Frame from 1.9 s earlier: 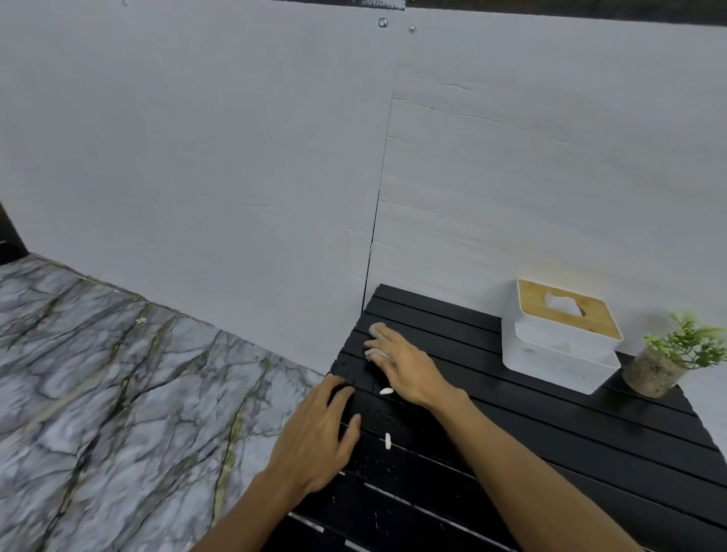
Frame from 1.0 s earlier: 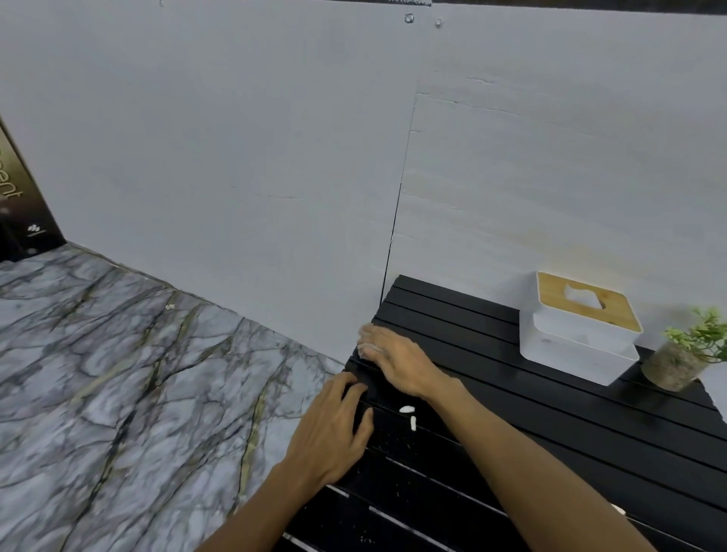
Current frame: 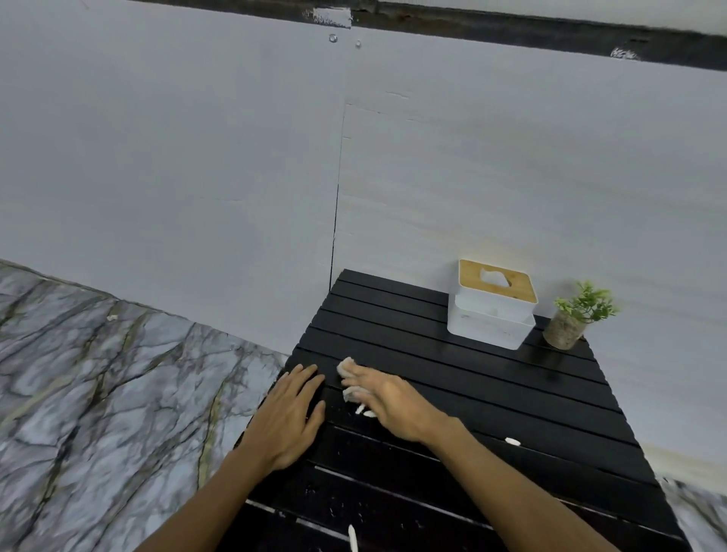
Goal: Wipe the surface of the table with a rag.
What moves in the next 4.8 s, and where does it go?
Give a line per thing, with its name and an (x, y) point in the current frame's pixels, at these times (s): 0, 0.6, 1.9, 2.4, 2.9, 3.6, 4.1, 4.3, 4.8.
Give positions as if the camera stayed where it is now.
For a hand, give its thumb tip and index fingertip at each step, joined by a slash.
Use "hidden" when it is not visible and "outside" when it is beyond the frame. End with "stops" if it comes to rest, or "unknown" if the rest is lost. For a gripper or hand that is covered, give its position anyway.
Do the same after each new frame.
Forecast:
grey-beige rag: (350, 379) (404, 364) (361, 360) (372, 364) (386, 353) (363, 342) (342, 355) (329, 384) (347, 361)
left hand: (324, 404)/(322, 374) (325, 408)/(323, 380) (337, 386)/(328, 361) (346, 353)/(349, 354) (373, 311)/(369, 311) (332, 334)/(337, 326) (291, 401)/(287, 367) (280, 412)/(283, 373) (282, 413)/(285, 383)
right hand: (352, 393)/(340, 376) (400, 373)/(395, 370) (365, 388)/(380, 360) (387, 369)/(389, 369) (414, 336)/(420, 338) (357, 361)/(362, 327) (317, 364)/(319, 340) (309, 404)/(301, 378) (318, 356)/(336, 338)

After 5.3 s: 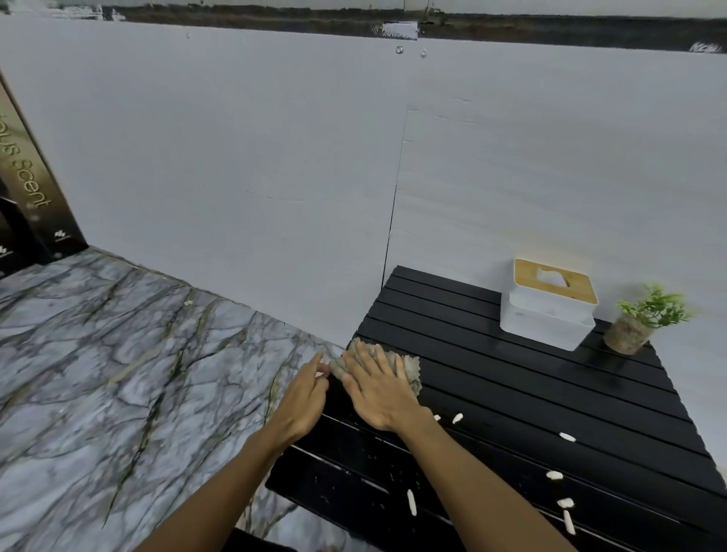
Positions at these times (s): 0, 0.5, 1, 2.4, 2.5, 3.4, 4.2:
grey-beige rag: (377, 368) (371, 379) (324, 435) (322, 478) (337, 481) (373, 386) (455, 397)
left hand: (322, 380)/(323, 355) (320, 371)/(329, 355) (317, 363)/(323, 350) (319, 392)/(335, 387) (320, 396)/(334, 387) (314, 387)/(322, 365) (384, 406)/(387, 387)
right hand: (346, 377)/(348, 353) (343, 398)/(342, 373) (317, 472)/(293, 448) (332, 491)/(306, 479) (347, 497)/(322, 485) (383, 376)/(370, 372) (461, 395)/(450, 390)

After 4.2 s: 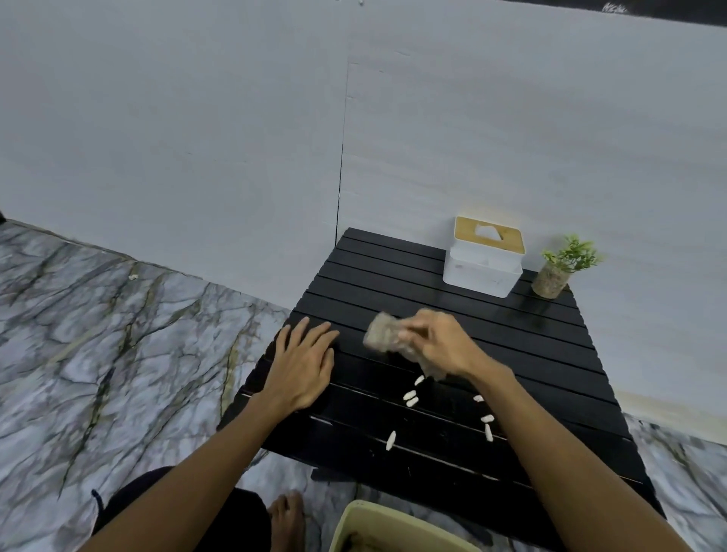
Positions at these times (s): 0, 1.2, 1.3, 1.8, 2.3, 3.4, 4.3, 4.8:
grey-beige rag: (395, 339) (533, 340) (526, 345) (455, 377) (492, 353) (501, 392) (525, 438) (478, 480)
left hand: (330, 352)/(335, 337) (356, 357)/(356, 339) (356, 358)/(356, 339) (354, 366)/(355, 342) (352, 368)/(355, 342) (355, 393)/(356, 367) (354, 411)/(354, 382) (353, 412)/(354, 384)
right hand: (400, 337)/(392, 334) (536, 330)/(530, 334) (529, 352)/(536, 347) (467, 389)/(455, 370) (489, 364)/(494, 343) (508, 413)/(504, 382) (535, 468)/(532, 430) (493, 488)/(478, 451)

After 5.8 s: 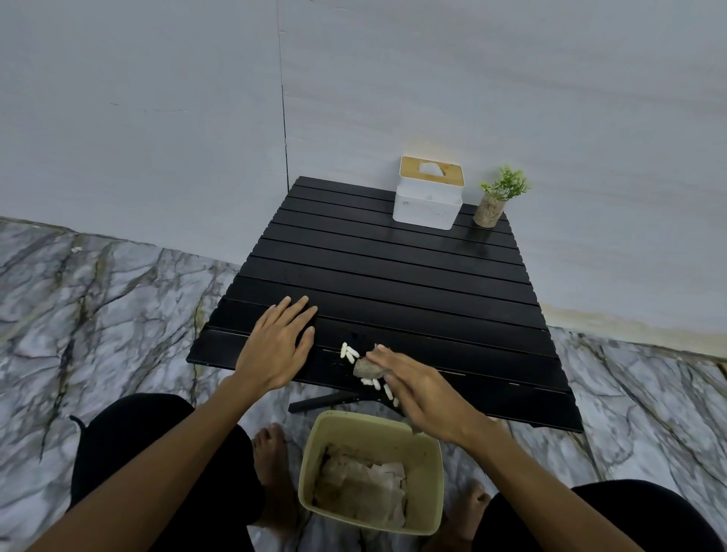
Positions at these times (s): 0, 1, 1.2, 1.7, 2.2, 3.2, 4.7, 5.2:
grey-beige rag: (371, 368) (369, 372) (415, 341) (340, 309) (327, 377) (289, 254) (197, 337) (330, 339)
left hand: (310, 331)/(312, 311) (310, 331)/(311, 311) (310, 331)/(312, 311) (287, 325)/(288, 306) (287, 326)/(288, 307) (248, 311)/(244, 291) (190, 291)/(225, 293) (273, 310)/(276, 294)
right hand: (389, 377)/(372, 351) (389, 389)/(370, 360) (427, 344)/(417, 318) (350, 322)/(340, 302) (348, 388)/(325, 365) (300, 273)/(290, 254) (215, 355)/(197, 337) (345, 354)/(339, 332)

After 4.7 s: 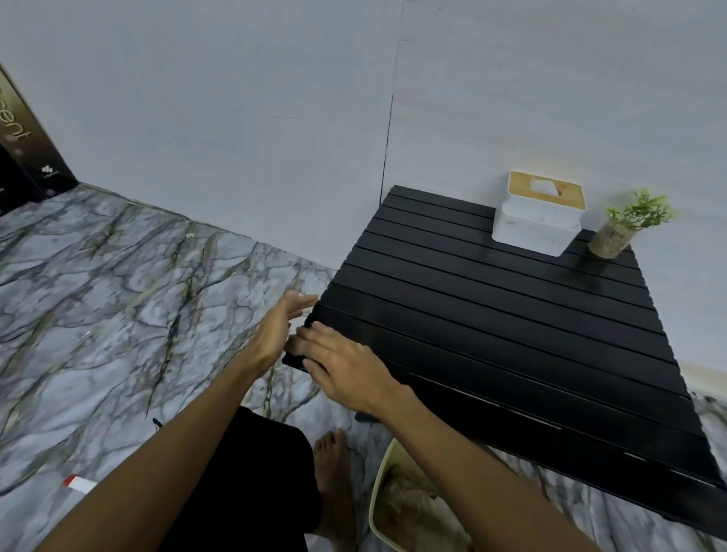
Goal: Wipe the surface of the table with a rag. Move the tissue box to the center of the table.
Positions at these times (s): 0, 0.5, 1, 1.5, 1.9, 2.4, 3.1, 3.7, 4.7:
grey-beige rag: (298, 343) (425, 366) (625, 409) (648, 416) (697, 457) hidden hidden hidden hidden
white tissue box with wooden lid: (540, 213) (540, 213) (540, 213) (540, 213) (540, 213) (540, 213) (538, 208) (510, 165) (469, 193)
left hand: (293, 295)/(321, 300) (370, 326)/(370, 308) (463, 364)/(454, 336) (473, 364)/(463, 334) (490, 339)/(489, 296) (513, 261)/(502, 205) (519, 230)/(514, 193) (491, 204)/(485, 160) (451, 215)/(447, 177)
right hand: (309, 362)/(294, 341) (436, 384)/(431, 358) (633, 433)/(637, 417) (631, 422)/(657, 401) (578, 370)/(606, 343) (540, 267)/(592, 220) (534, 244)/(568, 208) (502, 213)/(538, 173) (468, 222)/(493, 191)

